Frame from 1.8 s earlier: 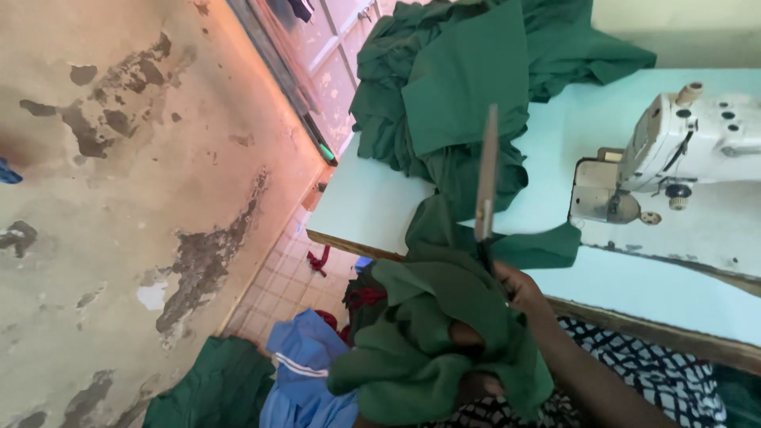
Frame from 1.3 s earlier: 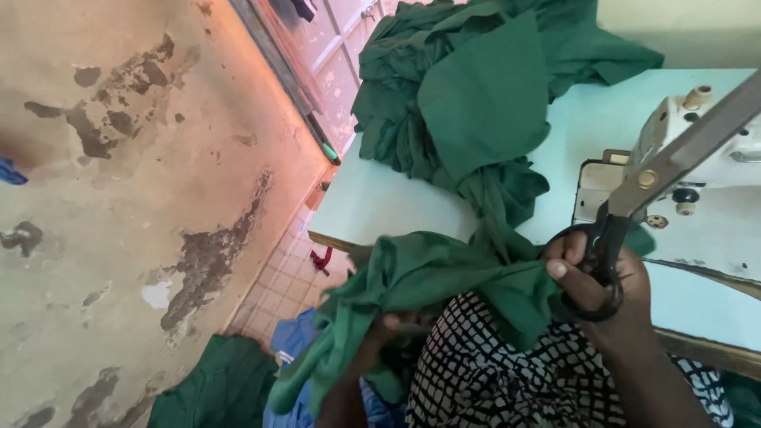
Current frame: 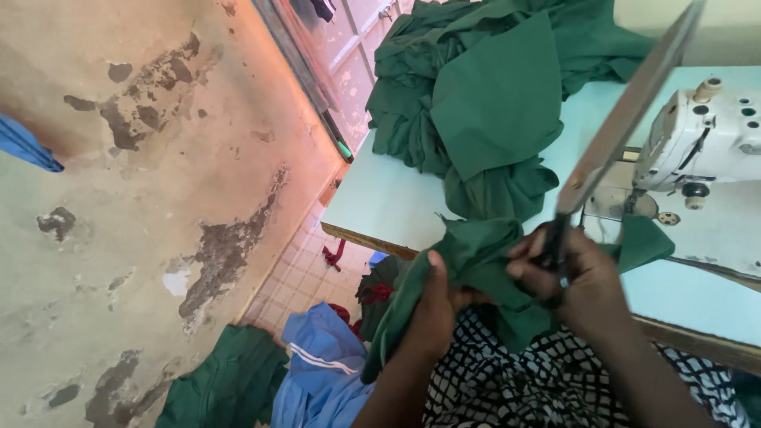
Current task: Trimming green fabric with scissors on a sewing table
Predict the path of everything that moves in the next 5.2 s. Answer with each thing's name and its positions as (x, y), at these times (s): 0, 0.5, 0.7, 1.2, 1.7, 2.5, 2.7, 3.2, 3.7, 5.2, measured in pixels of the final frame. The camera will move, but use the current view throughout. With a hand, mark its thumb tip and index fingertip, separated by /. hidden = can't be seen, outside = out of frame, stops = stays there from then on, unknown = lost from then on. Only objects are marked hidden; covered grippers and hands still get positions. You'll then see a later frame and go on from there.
large black-handled scissors: (580, 184) (497, 221) (456, 260) (443, 272) (544, 175) (556, 174) (551, 200) (450, 331) (460, 313) (475, 296)
bunch of green fabric pieces: (470, 264) (460, 269) (475, 269) (471, 268) (480, 263) (481, 276) (487, 269) (402, 248) (423, 244) (442, 250)
left hand: (429, 257)/(469, 240) (440, 257)/(479, 267) (427, 250)/(465, 283) (429, 245)/(465, 251) (509, 270)/(510, 257) (506, 298)/(515, 307) (440, 251)/(474, 238) (332, 260)/(331, 212) (382, 261)/(365, 218) (400, 234)/(400, 223)
right hand: (512, 271)/(531, 255) (479, 309)/(489, 299) (464, 334)/(467, 325) (464, 329)/(467, 330) (511, 255)/(524, 251) (517, 255)/(532, 253) (505, 280)/(525, 276) (477, 395)/(471, 371) (478, 378)/(470, 367) (482, 363)/(511, 329)

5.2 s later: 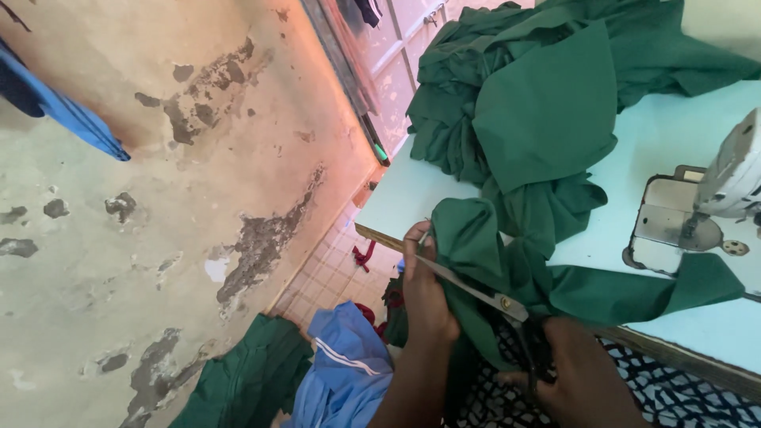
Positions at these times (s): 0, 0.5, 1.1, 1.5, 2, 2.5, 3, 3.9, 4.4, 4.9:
large black-handled scissors: (504, 306) (514, 304) (516, 308) (525, 306) (518, 308) (530, 297) (618, 256) (634, 259) (573, 273) (578, 275)
bunch of green fabric pieces: (473, 256) (496, 256) (498, 257) (496, 279) (504, 268) (504, 291) (500, 296) (548, 294) (421, 284) (434, 287)
left hand: (432, 237)/(432, 226) (462, 249)/(462, 234) (463, 252)/(464, 231) (464, 249)/(473, 236) (478, 267)/(467, 259) (467, 266)/(463, 262) (408, 255)/(405, 257) (548, 260)/(536, 262) (340, 282)/(336, 297) (361, 278)/(364, 282)
right hand: (506, 374)/(539, 343) (515, 383)/(541, 333) (519, 373)/(533, 333) (559, 369)/(538, 338) (512, 380)/(523, 329) (533, 364)/(547, 368) (604, 314)/(591, 333) (587, 334)/(608, 352) (548, 346)/(568, 355) (554, 348)/(569, 355)

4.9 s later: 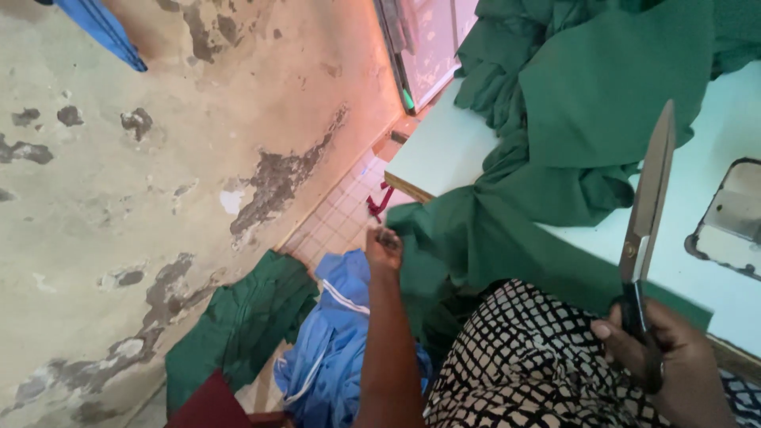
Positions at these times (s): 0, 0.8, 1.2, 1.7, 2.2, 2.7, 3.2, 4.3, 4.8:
large black-handled scissors: (636, 252) (596, 245) (603, 243) (599, 241) (524, 162) (634, 138) (636, 144) (624, 214) (624, 214)
bunch of green fabric pieces: (452, 244) (477, 241) (465, 243) (430, 227) (485, 206) (505, 207) (497, 221) (535, 208) (538, 222)
left hand: (378, 225)/(381, 229) (431, 227)/(456, 226) (405, 229)/(413, 230) (353, 213)/(356, 193) (492, 221)/(480, 189) (472, 211)/(483, 211) (457, 201)/(485, 215) (515, 197)/(541, 194) (508, 199)/(532, 203)
right hand: (591, 323)/(606, 332) (570, 313)/(583, 318) (578, 314)/(592, 319) (574, 314)/(587, 315) (508, 239)/(525, 228) (551, 224)/(573, 218) (550, 231)/(571, 231) (534, 259)/(550, 262) (516, 302)/(519, 309)

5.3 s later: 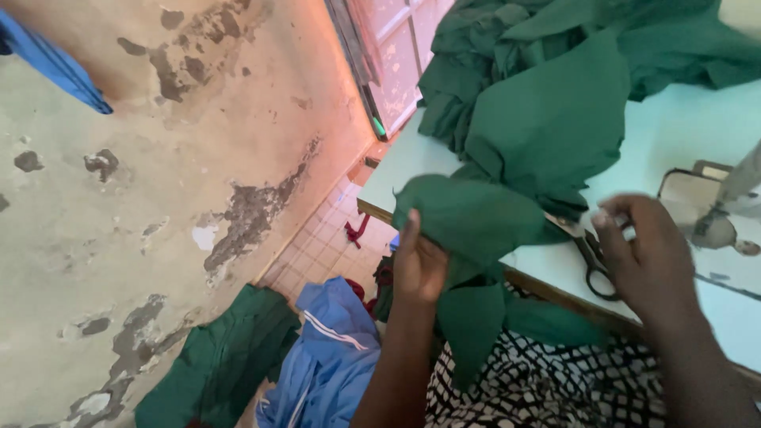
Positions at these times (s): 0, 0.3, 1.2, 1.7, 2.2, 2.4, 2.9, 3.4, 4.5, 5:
large black-handled scissors: (577, 233) (574, 226) (609, 307) (499, 308) (506, 318) (502, 307) (444, 340) (475, 307) (503, 287) (500, 299)
bunch of green fabric pieces: (470, 232) (451, 250) (433, 202) (429, 214) (441, 214) (440, 227) (427, 269) (374, 204) (450, 188) (450, 193)
left hand: (409, 213)/(426, 197) (399, 210)/(413, 203) (376, 203)/(411, 187) (405, 232)/(438, 193) (409, 241)/(461, 218) (430, 253)/(464, 270) (393, 276)/(406, 299) (332, 225)/(345, 209) (419, 234)/(460, 212) (416, 252)/(453, 220)
right hand: (597, 217)/(594, 215) (592, 288)/(604, 264) (616, 376)/(617, 372) (506, 370)/(506, 358) (523, 375)/(513, 369) (503, 371)/(516, 379) (500, 386)/(491, 367) (489, 364)/(496, 359) (500, 345)/(510, 339) (521, 353)/(496, 355)

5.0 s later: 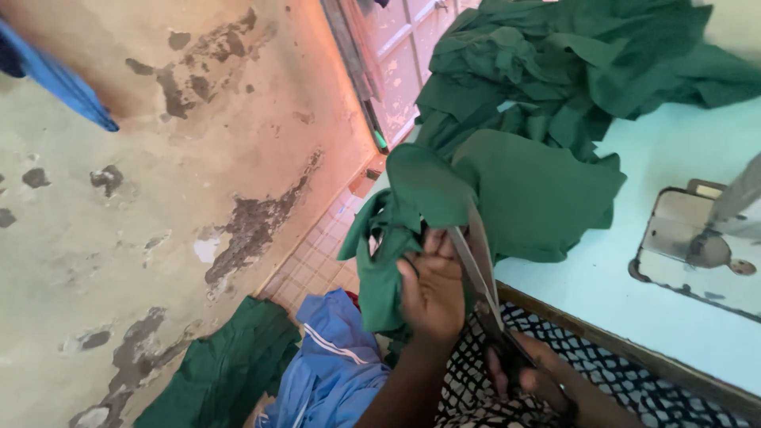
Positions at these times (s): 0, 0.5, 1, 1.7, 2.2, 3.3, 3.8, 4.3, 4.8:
large black-handled scissors: (491, 311) (430, 345) (461, 340) (472, 317) (483, 316) (489, 318) (461, 338) (473, 318) (470, 325)
bunch of green fabric pieces: (440, 208) (434, 259) (421, 232) (454, 215) (458, 213) (467, 229) (448, 230) (427, 239) (411, 236)
left hand: (408, 265)/(443, 234) (378, 276)/(406, 287) (367, 233)/(376, 217) (390, 246)/(423, 221) (407, 254)/(430, 217) (436, 267)/(439, 238) (397, 235)/(419, 233) (327, 247)/(325, 247) (331, 240)/(353, 232)
right hand: (511, 365)/(488, 368) (461, 392)/(482, 382) (475, 379)/(499, 377) (479, 371)/(501, 369) (489, 369)/(492, 368) (494, 361)/(507, 387) (477, 385)/(501, 380) (480, 369)/(511, 374) (482, 380)/(518, 379)

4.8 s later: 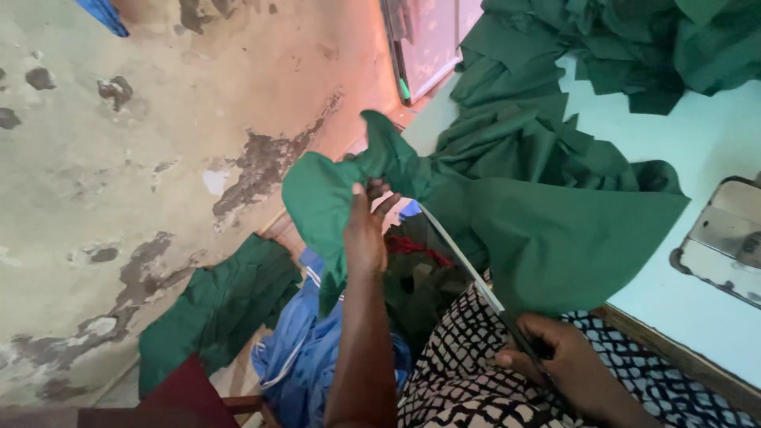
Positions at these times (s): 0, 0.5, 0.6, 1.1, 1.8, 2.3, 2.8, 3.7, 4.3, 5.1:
large black-handled scissors: (490, 297) (502, 291) (508, 291) (524, 283) (510, 297) (514, 295) (514, 288) (481, 293) (478, 334) (542, 293)
bunch of green fabric pieces: (440, 196) (474, 203) (475, 202) (491, 201) (501, 203) (486, 201) (484, 200) (493, 214) (495, 236) (512, 190)
left hand: (354, 189)/(378, 184) (422, 178)/(449, 193) (408, 180)/(438, 188) (426, 186)/(484, 189) (442, 205)/(497, 205) (449, 209)/(455, 192) (456, 210)/(475, 205) (443, 243)/(451, 236) (405, 245)/(418, 275) (442, 177)/(492, 193)
right hand: (494, 352)/(532, 357) (506, 350)/(524, 360) (514, 349)/(525, 360) (524, 347)/(531, 353) (509, 359)/(534, 360) (534, 346)/(532, 376) (531, 344)/(524, 360) (489, 348)/(518, 352) (519, 378)/(525, 371) (544, 349)/(572, 366)

